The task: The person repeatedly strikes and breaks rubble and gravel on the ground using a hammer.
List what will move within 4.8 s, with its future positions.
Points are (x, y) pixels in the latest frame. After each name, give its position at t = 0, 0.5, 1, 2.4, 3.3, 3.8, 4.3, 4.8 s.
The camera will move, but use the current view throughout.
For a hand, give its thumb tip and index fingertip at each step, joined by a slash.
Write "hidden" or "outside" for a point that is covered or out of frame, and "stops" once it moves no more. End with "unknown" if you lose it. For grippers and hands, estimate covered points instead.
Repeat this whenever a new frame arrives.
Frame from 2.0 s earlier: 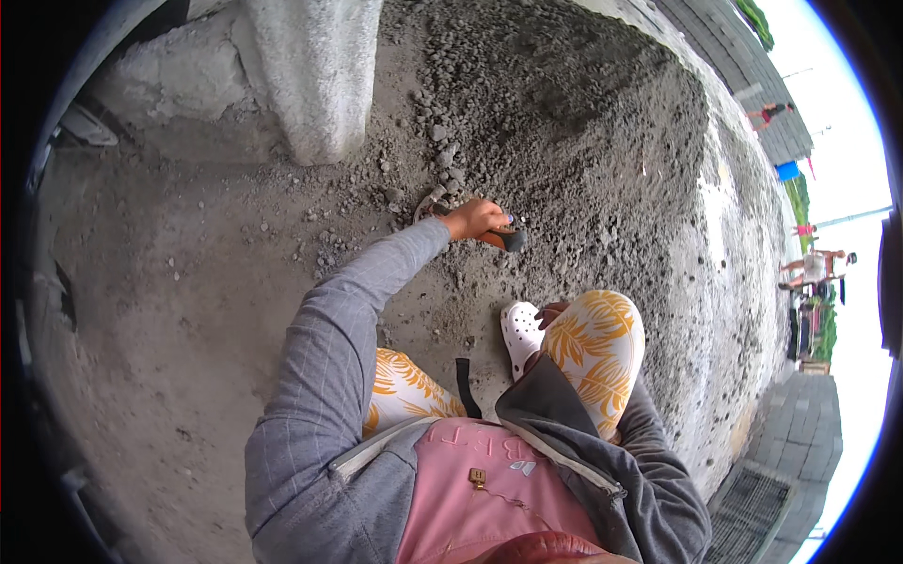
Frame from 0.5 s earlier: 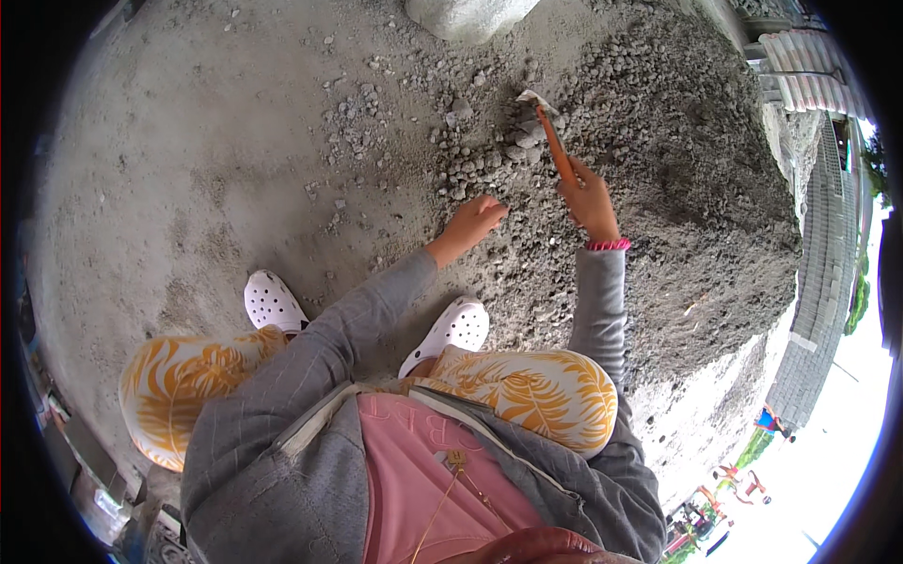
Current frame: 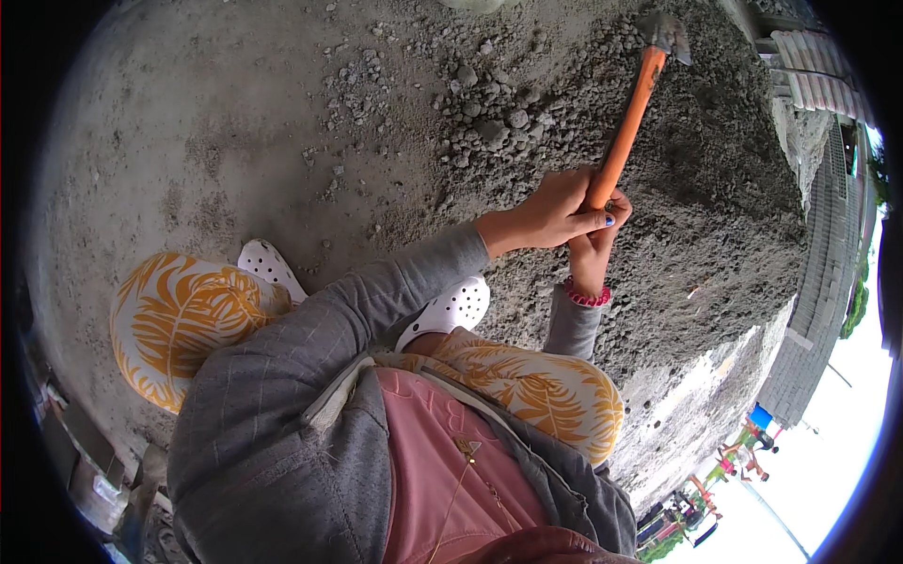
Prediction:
orange-handled claw hammer: (631, 120) (522, 126) (508, 125) (532, 148) (620, 123) (549, 119) (522, 138) (499, 131)
left hand: (609, 220)/(610, 195) (533, 182)/(522, 169) (526, 175)/(521, 160) (526, 208)/(520, 196) (567, 202)/(566, 167) (538, 197)/(534, 170) (519, 195)/(514, 181) (520, 201)/(515, 179)
right hand: (574, 209)/(602, 187) (505, 177)/(504, 174) (495, 173)/(496, 169) (503, 202)/(500, 198) (540, 185)/(534, 180) (508, 184)/(511, 173) (495, 188)/(492, 189) (488, 194)/(486, 196)

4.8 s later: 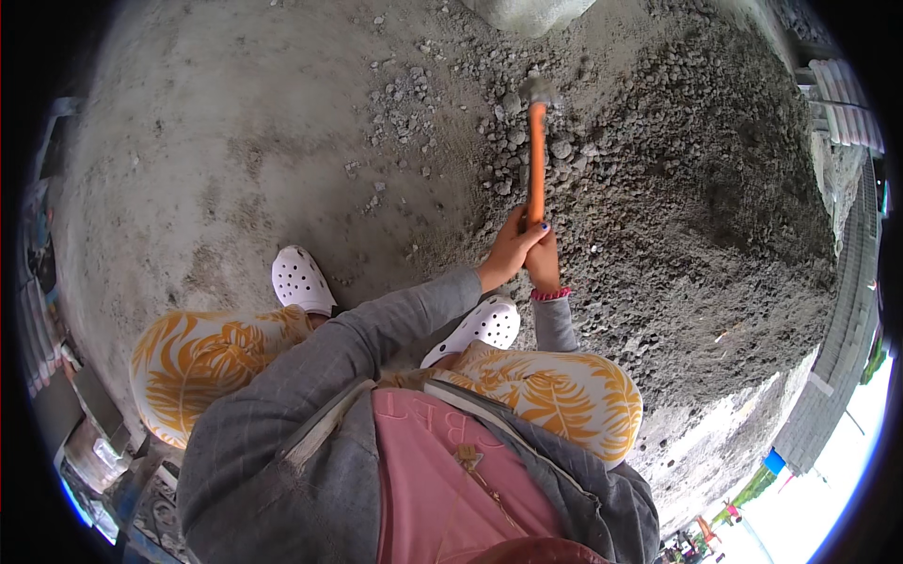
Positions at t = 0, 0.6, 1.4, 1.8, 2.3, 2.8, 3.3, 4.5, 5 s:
orange-handled claw hammer: (536, 161) (537, 155) (524, 165) (616, 151) (636, 136) (535, 160) (518, 165) (507, 168) (475, 182)
left hand: (553, 233)/(550, 210) (547, 233)/(545, 212) (529, 220)/(527, 213) (569, 227)/(567, 206) (580, 227)/(575, 197) (539, 224)/(535, 217) (531, 221)/(529, 220) (517, 226)/(516, 221) (496, 243)/(493, 235)
right hand: (523, 223)/(520, 224) (517, 222)/(514, 218) (510, 223)/(507, 221) (543, 215)/(541, 209) (548, 209)/(541, 202) (516, 220)/(511, 219) (512, 225)/(509, 220) (497, 229)/(495, 225) (473, 250)/(471, 243)

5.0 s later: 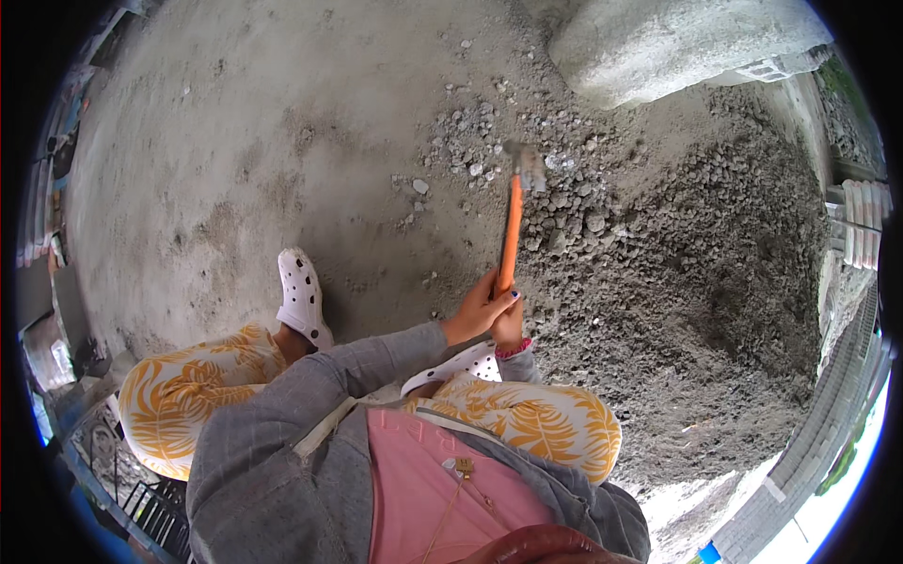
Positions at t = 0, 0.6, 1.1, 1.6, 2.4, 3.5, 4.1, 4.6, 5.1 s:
orange-handled claw hammer: (511, 228) (603, 209) (634, 207) (580, 198) (719, 221) (598, 200) (588, 193) (766, 223) (684, 219)
left hand: (513, 292)/(512, 283) (567, 284)/(568, 260) (607, 271)/(601, 256) (577, 253)/(573, 244) (674, 279)/(665, 259) (595, 250)/(590, 256) (595, 254)/(590, 242) (702, 262)/(701, 237) (648, 277)/(641, 259)
right hand: (489, 291)/(489, 284) (547, 266)/(541, 258) (584, 250)/(575, 246) (544, 255)/(544, 260) (656, 256)/(650, 241) (570, 249)/(562, 247) (566, 239)/(560, 237) (677, 231)/(669, 217) (623, 260)/(615, 250)

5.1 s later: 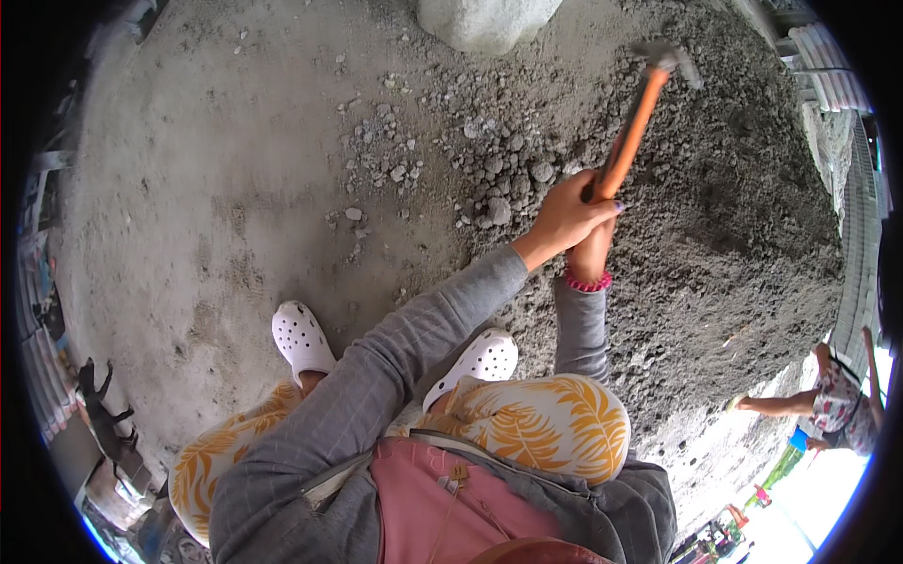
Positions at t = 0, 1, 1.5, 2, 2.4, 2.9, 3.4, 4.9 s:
orange-handled claw hammer: (632, 130) (526, 201) (561, 194) (663, 226) (528, 225) (507, 245) (594, 255) (508, 235)
left hand: (615, 208)/(603, 191) (536, 265)/(532, 262) (538, 285)/(537, 271) (563, 311)/(563, 279) (530, 299)/(527, 287) (523, 311)/(520, 302) (546, 330)/(552, 308) (519, 304)/(518, 294)
right hand: (586, 199)/(575, 192) (509, 267)/(503, 267) (511, 267)/(509, 250) (557, 277)/(547, 268) (506, 295)/(506, 289) (501, 307)/(497, 307) (514, 309)/(512, 301) (497, 307)/(492, 309)

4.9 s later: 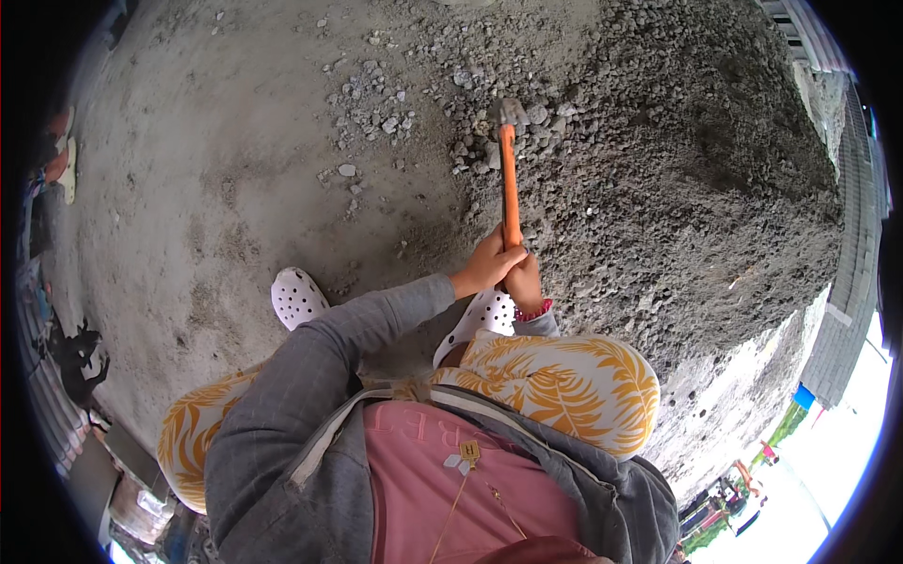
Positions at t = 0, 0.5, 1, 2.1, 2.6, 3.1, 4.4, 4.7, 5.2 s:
orange-handled claw hammer: (509, 180) (554, 137) (683, 152) (656, 139) (575, 157) (598, 140) (591, 175) (587, 179) (570, 168)
left hand: (525, 249)/(524, 239) (575, 203)/(570, 197) (615, 219)/(613, 192) (612, 221)/(607, 200) (568, 232)/(562, 223) (592, 220)/(589, 214) (572, 243)/(571, 237) (570, 250)/(567, 245) (562, 226)/(556, 225)
right hand: (503, 254)/(498, 257) (549, 198)/(541, 198) (581, 198)/(573, 186) (591, 207)/(586, 188) (547, 220)/(543, 212) (565, 205)/(558, 201) (560, 222)/(562, 212) (544, 235)/(545, 225) (535, 213)/(529, 213)

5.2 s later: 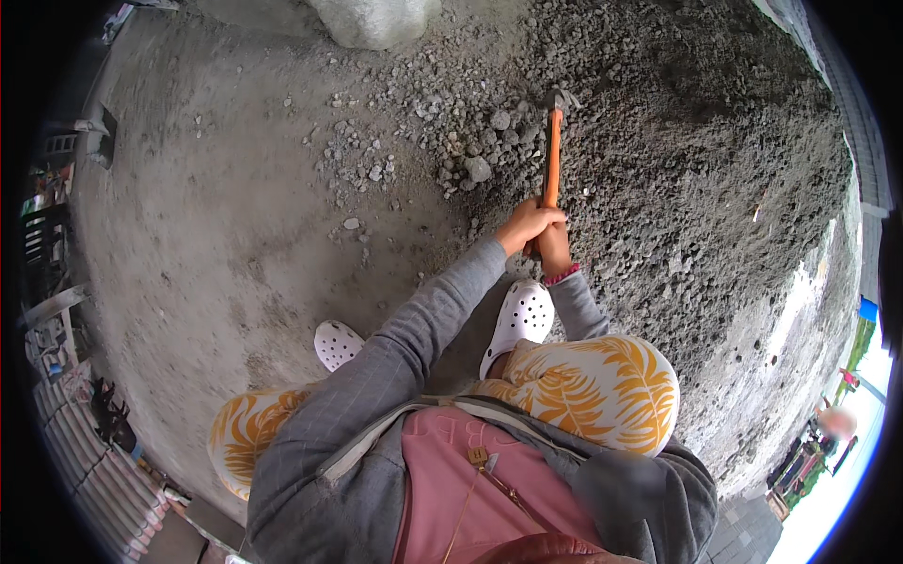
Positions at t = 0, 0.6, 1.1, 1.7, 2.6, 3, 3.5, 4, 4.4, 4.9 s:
orange-handled claw hammer: (553, 158) (563, 181) (728, 228) (672, 170) (553, 185) (659, 167) (554, 178) (539, 209) (668, 169) (561, 188)
left hand: (564, 217)/(559, 217) (572, 252)/(567, 245) (630, 247)/(632, 228) (617, 251)/(608, 238) (576, 261)/(568, 255) (617, 242)/(609, 224) (568, 246)/(561, 243) (566, 270)/(558, 270) (624, 259)/(609, 238) (575, 262)/(567, 256)
right hand: (536, 212)/(531, 214) (542, 243)/(540, 231) (598, 227)/(594, 210) (582, 244)/(576, 225) (539, 255)/(542, 239) (580, 231)/(583, 210) (536, 244)/(541, 228) (537, 278)/(535, 271) (576, 250)/(578, 228) (547, 258)/(548, 243)

